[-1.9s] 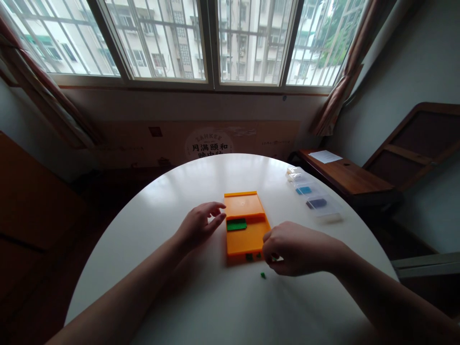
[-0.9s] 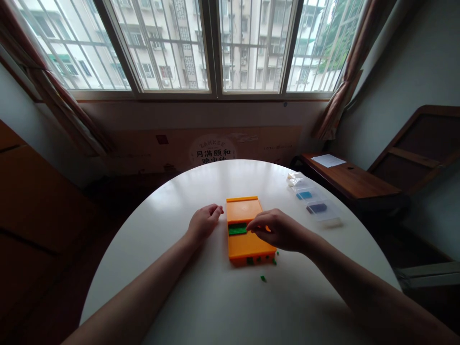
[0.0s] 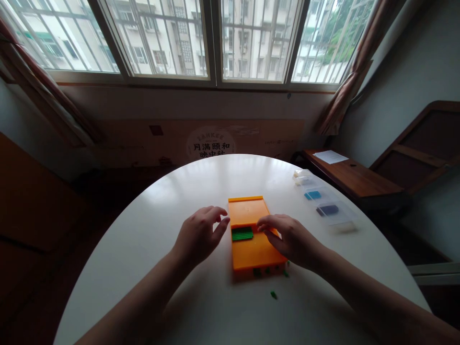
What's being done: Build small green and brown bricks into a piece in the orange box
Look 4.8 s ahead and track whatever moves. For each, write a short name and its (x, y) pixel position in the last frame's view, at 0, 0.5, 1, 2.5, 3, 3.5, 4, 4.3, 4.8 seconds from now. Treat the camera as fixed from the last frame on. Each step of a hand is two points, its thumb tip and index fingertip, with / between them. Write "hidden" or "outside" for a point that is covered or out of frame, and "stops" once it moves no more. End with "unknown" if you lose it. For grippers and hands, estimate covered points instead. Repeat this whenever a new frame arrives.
small green brick: (258, 229) (257, 243) (252, 236) stops
left hand: (227, 221)/(226, 218) (251, 245)/(257, 241) (248, 242)/(251, 241) (234, 236)/(226, 247) stops
right hand: (266, 233)/(257, 228) (260, 243)/(256, 207) (257, 243)/(251, 235) (261, 236)/(258, 239) stops

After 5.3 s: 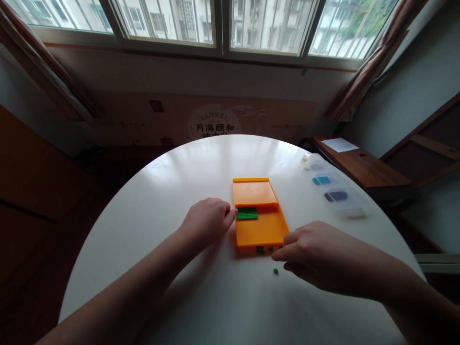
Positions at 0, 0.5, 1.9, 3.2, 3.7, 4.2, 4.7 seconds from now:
small green brick: hidden hidden hidden (274, 223) (264, 219) stops
small green brick: (260, 251) (260, 251) (260, 249) (264, 276) stops
left hand: (235, 210)/(223, 225) (249, 246)/(239, 254) (243, 266)/(261, 263) (243, 245)/(242, 256) (250, 270)/(257, 281) (250, 275)/(255, 286) (250, 276)/(253, 285)
right hand: (290, 258)/(292, 274) (310, 258)/(293, 262) (304, 261)/(283, 263) (281, 225)/(277, 227) (274, 220)/(267, 216) (293, 263)/(287, 265) (296, 259)/(290, 263)

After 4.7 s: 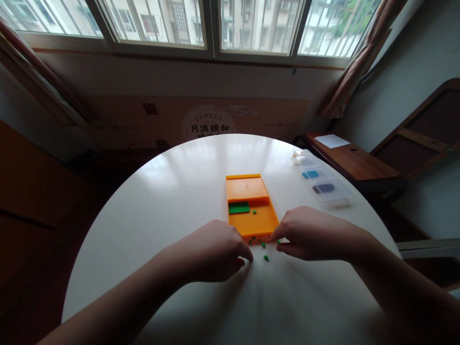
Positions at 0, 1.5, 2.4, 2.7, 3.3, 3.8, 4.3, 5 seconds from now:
small green brick: (251, 262) hidden (243, 221) stops
small green brick: (263, 245) (268, 217) (259, 221) stops
left hand: (240, 263)/(243, 272) (244, 239)/(240, 247) (241, 223)/(245, 224) (233, 206)/(231, 206) (230, 207)/(225, 205) stops
right hand: (282, 247)/(278, 251) (276, 219)/(267, 220) (275, 198)/(265, 197) (268, 207)/(259, 207) (254, 207)/(251, 210) (260, 210)/(251, 210) (257, 208)/(252, 211) (256, 206)/(251, 207)

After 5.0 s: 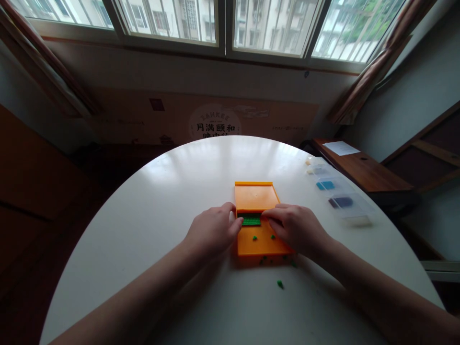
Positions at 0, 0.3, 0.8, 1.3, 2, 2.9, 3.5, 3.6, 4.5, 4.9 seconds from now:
small green brick: (273, 237) (273, 237) (273, 237) (273, 237) (272, 238) (263, 222) (264, 221) (262, 220) stops
right hand: (269, 219)/(262, 219) (270, 219)/(263, 219) (268, 218)/(261, 218) (268, 218)/(261, 219) (281, 236)/(271, 241) (269, 221)/(268, 222) (268, 219)/(267, 220) (267, 220)/(267, 220) (266, 217)/(267, 219) (266, 216)/(266, 219)

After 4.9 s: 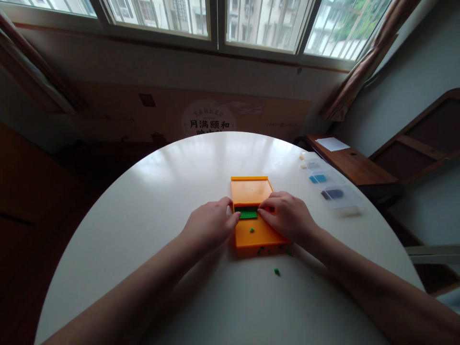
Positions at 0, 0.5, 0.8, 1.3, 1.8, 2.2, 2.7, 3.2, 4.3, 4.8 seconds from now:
small green brick: hidden hidden hidden hidden (293, 230) (292, 230) (270, 212) (265, 216) (258, 213) (258, 212)
right hand: (262, 209)/(262, 212) (263, 209)/(262, 211) (262, 209)/(260, 211) (270, 203)/(265, 203) (298, 223)/(295, 223) (296, 229)/(295, 234) (272, 212)/(270, 214) (268, 217)/(264, 220) (262, 211)/(262, 212) (262, 211)/(262, 212)

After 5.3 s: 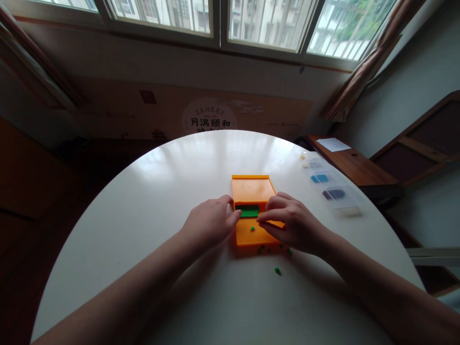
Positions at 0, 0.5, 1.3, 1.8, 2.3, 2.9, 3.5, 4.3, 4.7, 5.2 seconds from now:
small green brick: (252, 229) (266, 229) (267, 218) (261, 215) stops
left hand: (239, 212)/(233, 209) (239, 212)/(233, 207) (239, 212)/(233, 207) (239, 212)/(233, 208) (239, 212)/(233, 208) (240, 212)/(233, 208) (239, 213)/(232, 208) (239, 212)/(233, 207) (239, 207)/(231, 207) (231, 195)/(225, 203)
right hand: (263, 223)/(258, 224) (275, 228)/(269, 229) (269, 217)/(266, 219) (268, 214)/(266, 215) (263, 213)/(264, 215) (262, 213)/(263, 214) (263, 212)/(260, 212) (269, 208)/(265, 208) (304, 245)/(301, 255) (298, 267)/(295, 278)

